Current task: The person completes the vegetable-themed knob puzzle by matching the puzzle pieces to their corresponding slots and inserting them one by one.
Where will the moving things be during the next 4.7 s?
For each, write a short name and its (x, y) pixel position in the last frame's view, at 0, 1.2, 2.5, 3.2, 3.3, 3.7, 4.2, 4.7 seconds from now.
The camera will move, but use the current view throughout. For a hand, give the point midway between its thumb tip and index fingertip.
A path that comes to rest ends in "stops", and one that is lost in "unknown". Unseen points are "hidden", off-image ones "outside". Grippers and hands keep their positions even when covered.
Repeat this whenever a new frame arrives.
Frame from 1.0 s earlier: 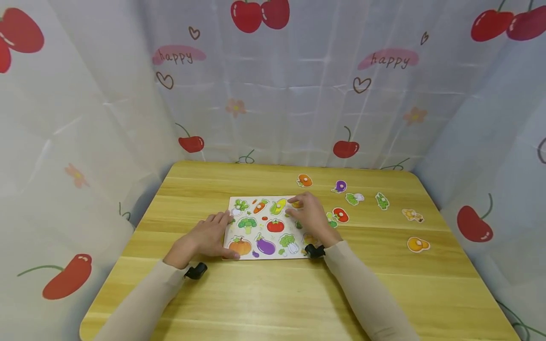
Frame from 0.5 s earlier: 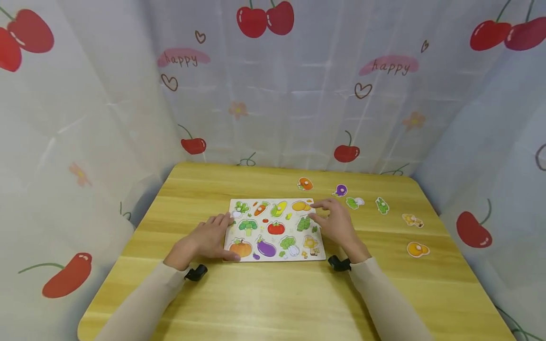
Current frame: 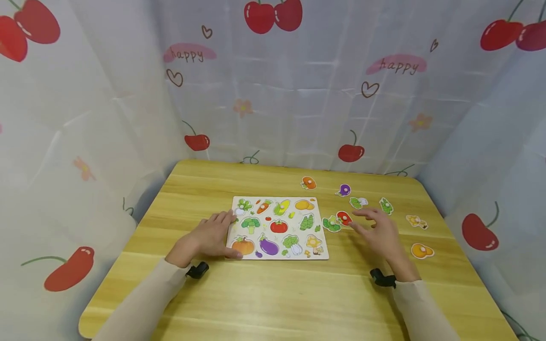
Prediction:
yellow-orange potato puzzle piece: (422, 251) (412, 247) (390, 236) (355, 223) (349, 221) (333, 213) (315, 208) (306, 208)
right hand: (354, 218) (415, 242) (394, 235) (360, 222) (355, 220) (338, 213) (320, 209) (310, 207)

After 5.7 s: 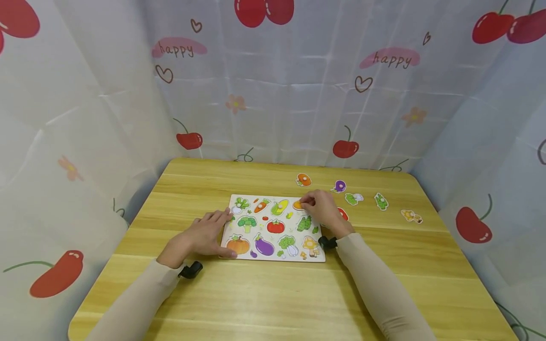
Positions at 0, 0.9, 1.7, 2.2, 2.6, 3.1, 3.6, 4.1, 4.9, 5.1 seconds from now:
right hand: (302, 204) (302, 204) (301, 206) (306, 201) (313, 201) (324, 209) (328, 221) stops

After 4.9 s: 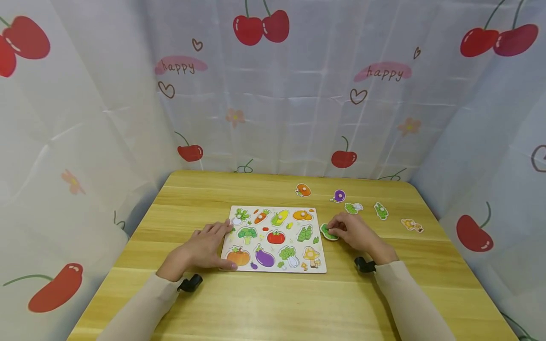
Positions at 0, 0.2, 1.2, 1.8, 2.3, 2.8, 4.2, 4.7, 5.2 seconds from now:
green broccoli puzzle piece: (328, 232) (328, 230) (310, 223) (290, 221) (268, 221) (253, 228) (245, 234) stops
right hand: (330, 231) (331, 230) (313, 223) (291, 222) (270, 223) (253, 227) (247, 232) stops

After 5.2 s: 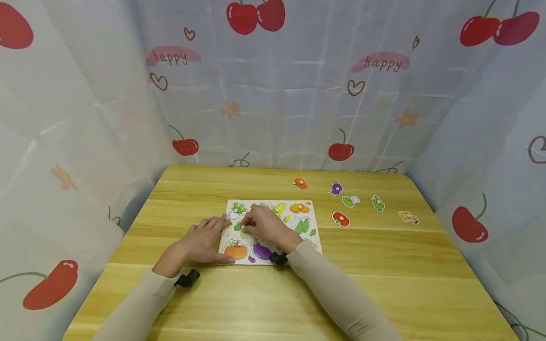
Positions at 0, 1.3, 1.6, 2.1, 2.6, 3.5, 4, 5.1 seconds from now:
right hand: (244, 228) (282, 213) (295, 212) (322, 213) (338, 221) (342, 222) (339, 225) (337, 225)

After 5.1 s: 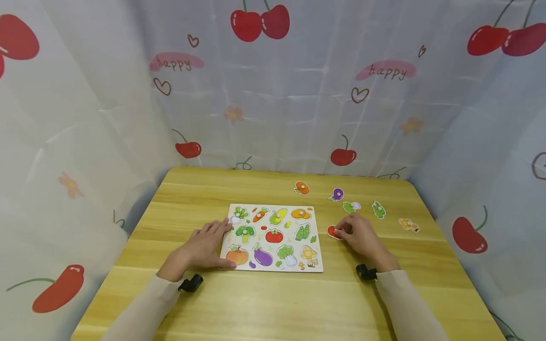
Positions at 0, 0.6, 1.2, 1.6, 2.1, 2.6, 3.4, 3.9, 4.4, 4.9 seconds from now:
red tomato puzzle piece: (334, 232) (329, 226) (312, 224) (298, 224) (286, 228) (275, 232) (271, 235) stops
right hand: (338, 232) (334, 225) (316, 223) (302, 225) (288, 228) (278, 232) (274, 236) stops

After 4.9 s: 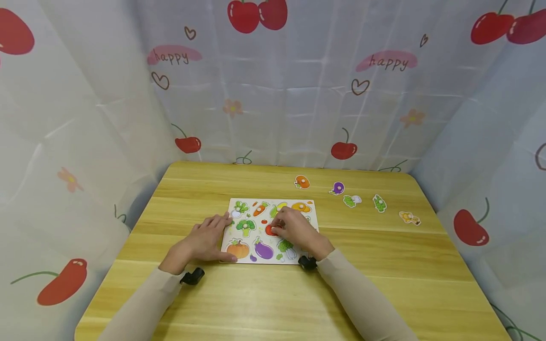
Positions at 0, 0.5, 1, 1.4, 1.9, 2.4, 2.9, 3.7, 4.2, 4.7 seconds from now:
green pea pod puzzle piece: (380, 203) (380, 203) (380, 203) (380, 203) (380, 203) (379, 204) (378, 205) (369, 209) stops
right hand: (274, 230) (278, 227) (293, 216) (306, 209) (333, 202) (360, 199) (372, 202) (373, 207) stops

